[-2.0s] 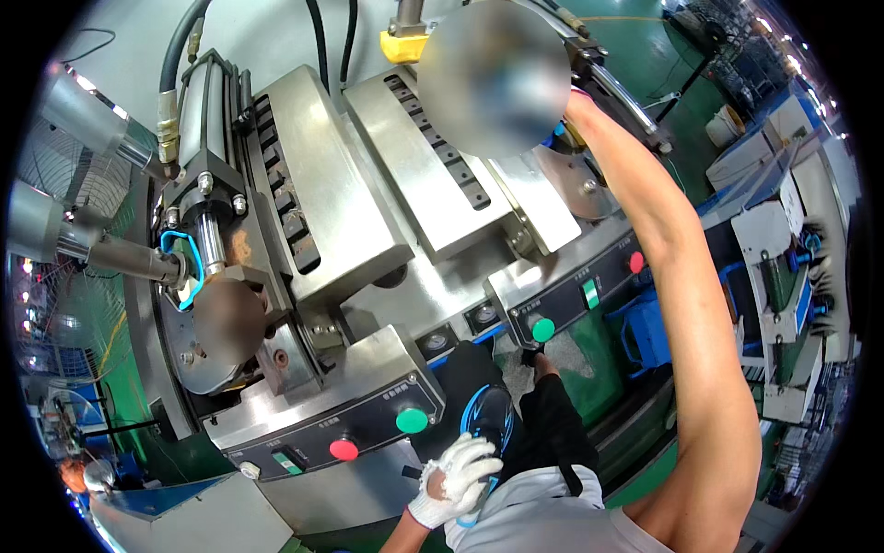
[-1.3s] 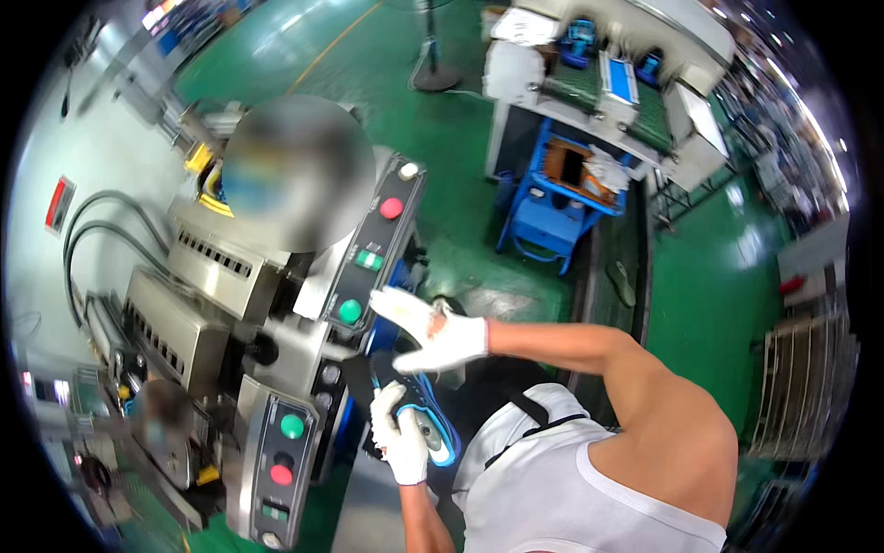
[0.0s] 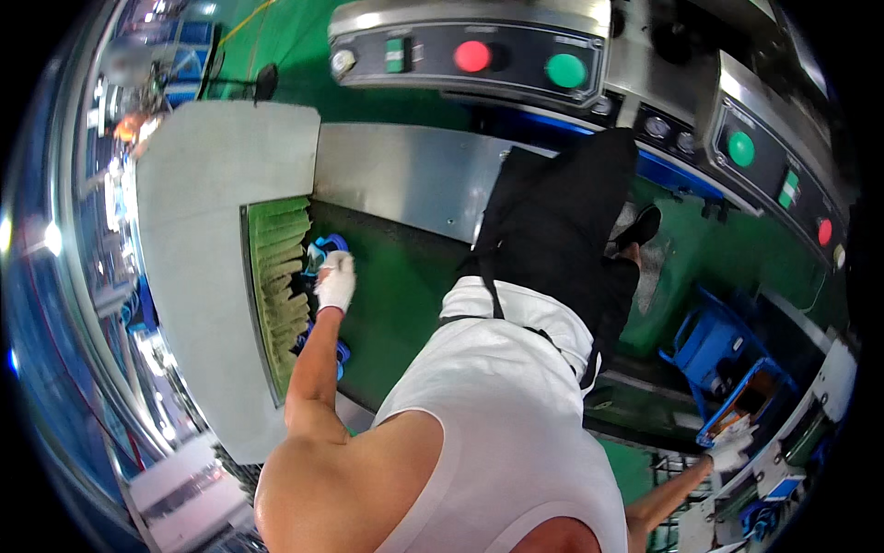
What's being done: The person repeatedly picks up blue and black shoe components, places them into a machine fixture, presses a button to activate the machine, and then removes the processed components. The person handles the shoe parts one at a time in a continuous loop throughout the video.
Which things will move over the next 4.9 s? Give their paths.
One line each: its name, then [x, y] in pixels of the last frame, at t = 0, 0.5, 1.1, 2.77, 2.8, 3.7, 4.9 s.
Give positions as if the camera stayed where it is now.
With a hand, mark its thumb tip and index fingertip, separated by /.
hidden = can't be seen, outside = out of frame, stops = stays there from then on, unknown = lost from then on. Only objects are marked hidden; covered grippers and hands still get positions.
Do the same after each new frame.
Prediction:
blue and black sneaker: outside outside outside [353, 178] [358, 176] [374, 170] [786, 473]
blue and black sneaker: [326, 254] [337, 254] [348, 165] outside outside outside outside
left hand: [348, 261]/[345, 259] [328, 256]/[320, 266] [414, 191]/[404, 172] [367, 202]/[345, 183] [374, 205]/[352, 185] [381, 193]/[362, 171] [659, 399]/[704, 408]
right hand: [752, 435]/[755, 446] [683, 239]/[704, 219] [421, 209]/[426, 171] outside outside [415, 15]/outside [773, 464]/[771, 466]

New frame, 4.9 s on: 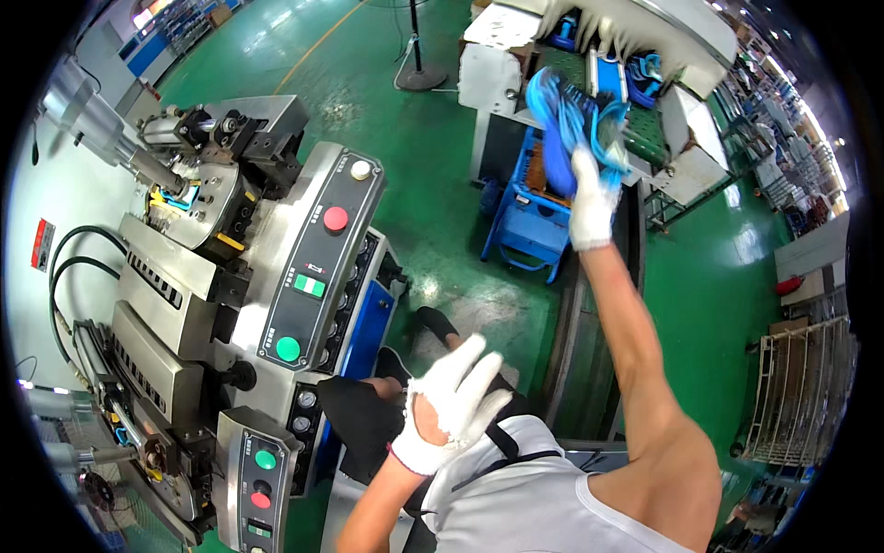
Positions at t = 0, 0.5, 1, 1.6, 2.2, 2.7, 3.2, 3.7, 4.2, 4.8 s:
blue and black sneaker: [175, 198] [175, 198] [175, 198] [175, 198] [175, 198] [175, 198] [213, 217] [180, 204] [290, 462] [285, 457]
blue and black sneaker: [577, 127] [625, 90] hidden hidden [641, 63] stops
blue and black sneaker: outside outside outside outside outside [309, 454] [440, 326] [420, 307] [202, 192] [210, 212]
left hand: [500, 399]/[495, 357] [383, 489]/[366, 482] outside outside outside [361, 463]/[313, 441] [194, 207]/[172, 207] [139, 201]/[135, 192] [361, 474]/[364, 453] [379, 485]/[380, 461]
right hand: [578, 152]/[587, 143] [571, 80]/[574, 89] [437, 300]/[439, 307] [345, 325]/[353, 319] [389, 534]/[373, 519] [367, 448]/[351, 411] [476, 354]/[484, 351] [460, 334]/[476, 346] [200, 182]/[222, 157] [202, 223]/[217, 196]

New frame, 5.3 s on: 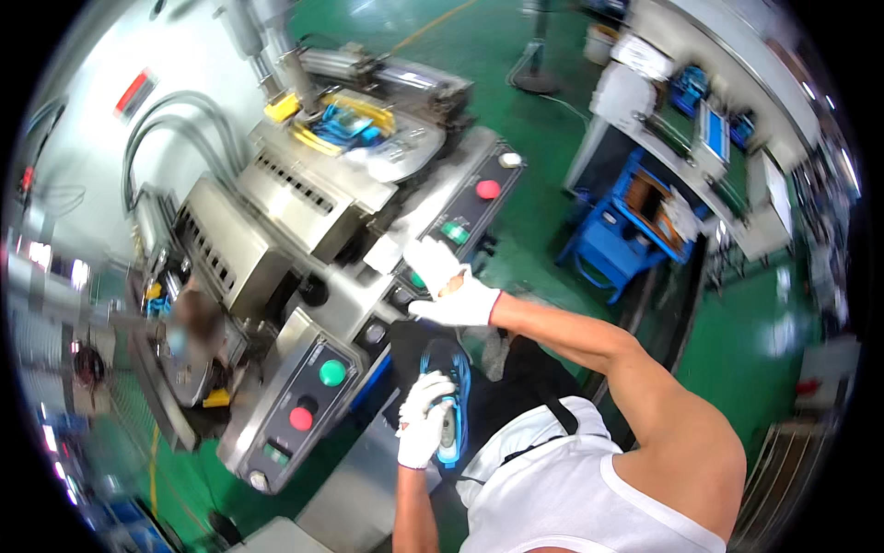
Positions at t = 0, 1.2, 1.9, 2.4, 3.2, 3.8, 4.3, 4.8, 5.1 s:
blue and black sneaker: [445, 404] [748, 154] [730, 208] [730, 208] [730, 208] [730, 208] [730, 208] [730, 208] hidden
blue and black sneaker: [174, 332] [174, 332] [174, 332] [174, 332] [174, 332] [214, 330] [173, 382] [369, 514] [375, 510]
blue and black sneaker: hidden hidden outside outside [389, 497] [482, 306] [420, 310] [391, 327] [405, 318]
left hand: [446, 405]/[451, 390] [527, 384]/[525, 360] outside outside [392, 529]/[365, 505] [214, 314]/[183, 317] [167, 393]/[144, 393] [381, 519]/[365, 529] [319, 496]/[290, 500]
right hand: [415, 309]/[411, 254] [738, 158]/[739, 167] [557, 281]/[558, 265] [536, 225]/[543, 225] [405, 458]/[410, 477] [509, 324]/[489, 325] [478, 353]/[442, 309] [447, 361]/[415, 358] [454, 356]/[404, 323]

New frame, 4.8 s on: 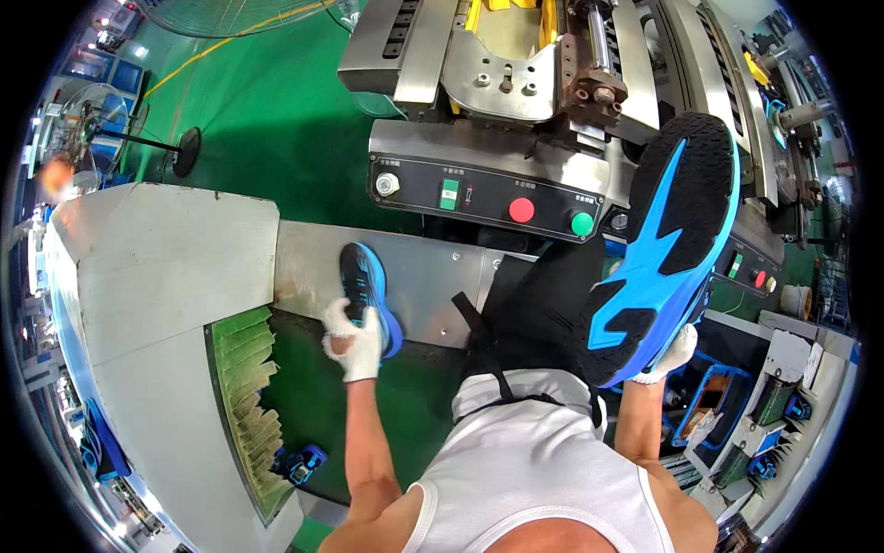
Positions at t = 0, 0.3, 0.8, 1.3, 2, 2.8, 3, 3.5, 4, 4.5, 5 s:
blue and black sneaker: [369, 297] [382, 301] [382, 301] [382, 301] [382, 301] [372, 287] [377, 282] [398, 306] [685, 378] [760, 419] [756, 446]
blue and black sneaker: [660, 252] [690, 269] [753, 394] [754, 364] [668, 181] [506, 31] [510, 21] [553, 6] stops
left hand: [369, 312]/[344, 302] [392, 246]/[364, 216] outside outside [361, 263]/[338, 236] [391, 326]/[377, 310] [390, 312]/[377, 295] [378, 313]/[379, 297] [642, 352]/[653, 343] [673, 428]/[703, 424] [593, 366]/[606, 347]
right hand: [673, 327]/[658, 294] [710, 345]/[678, 268] [719, 338]/[698, 308] [690, 316]/[672, 303] [692, 241]/[681, 217] [491, 12]/[505, 9] [491, 1]/outside [559, 234]/[570, 195] [564, 407]/[626, 349] [762, 423]/[757, 430] [780, 394]/[772, 399]

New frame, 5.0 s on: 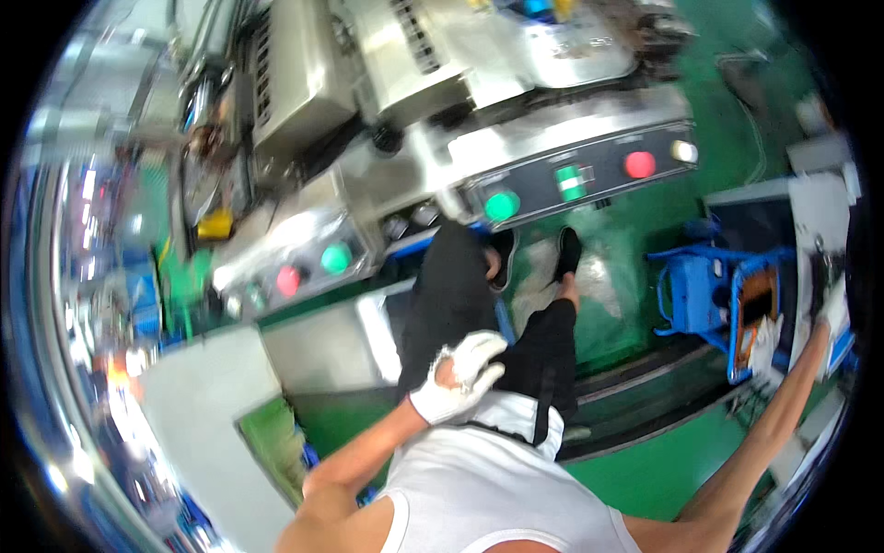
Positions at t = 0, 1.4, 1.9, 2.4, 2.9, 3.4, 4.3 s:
blue and black sneaker: [532, 7] [532, 7] [532, 7] outside outside [456, 303] [413, 315]
blue and black sneaker: hidden [338, 444] [283, 371] [621, 314] [626, 297] [637, 26] outside
left hand: [497, 371]/[502, 346] [355, 439]/[350, 439] [364, 376]/[353, 365] outside outside [424, 330]/[448, 321] [417, 351]/[436, 339]
right hand: [844, 271]/[837, 279] [435, 312]/[412, 269] [380, 369]/[370, 333] [598, 363]/[608, 354] [606, 351]/[618, 340] [659, 71]/[672, 68] [478, 57]/[511, 6]

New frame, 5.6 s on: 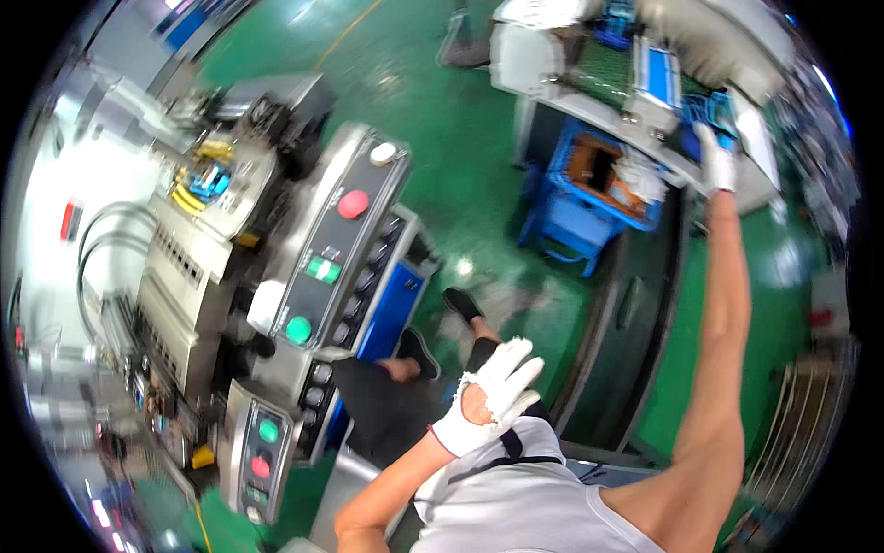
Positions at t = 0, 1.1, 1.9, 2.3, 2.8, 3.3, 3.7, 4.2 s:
blue and black sneaker: [710, 124] hidden [465, 485] hidden hidden hidden hidden hidden
blue and black sneaker: [163, 418] [163, 418] [163, 418] [163, 418] [180, 389] [245, 536] [344, 540] [348, 535]
blue and black sneaker: hidden outside [369, 515] [322, 457] [374, 402] [223, 400] [181, 384] [181, 373]
left hand: [536, 398]/[546, 365] outside [389, 535]/[365, 526] [202, 432]/[178, 420] [171, 378]/[156, 381] [273, 549]/[252, 551] [377, 540]/[359, 546] [382, 539]/[364, 545]
right hand: [714, 133]/[725, 138] [493, 271]/[486, 240] [350, 465]/[356, 466] [337, 449]/[321, 424] [408, 420]/[390, 372] [247, 416]/[240, 392] [165, 383]/[168, 371] [168, 378]/[172, 365]

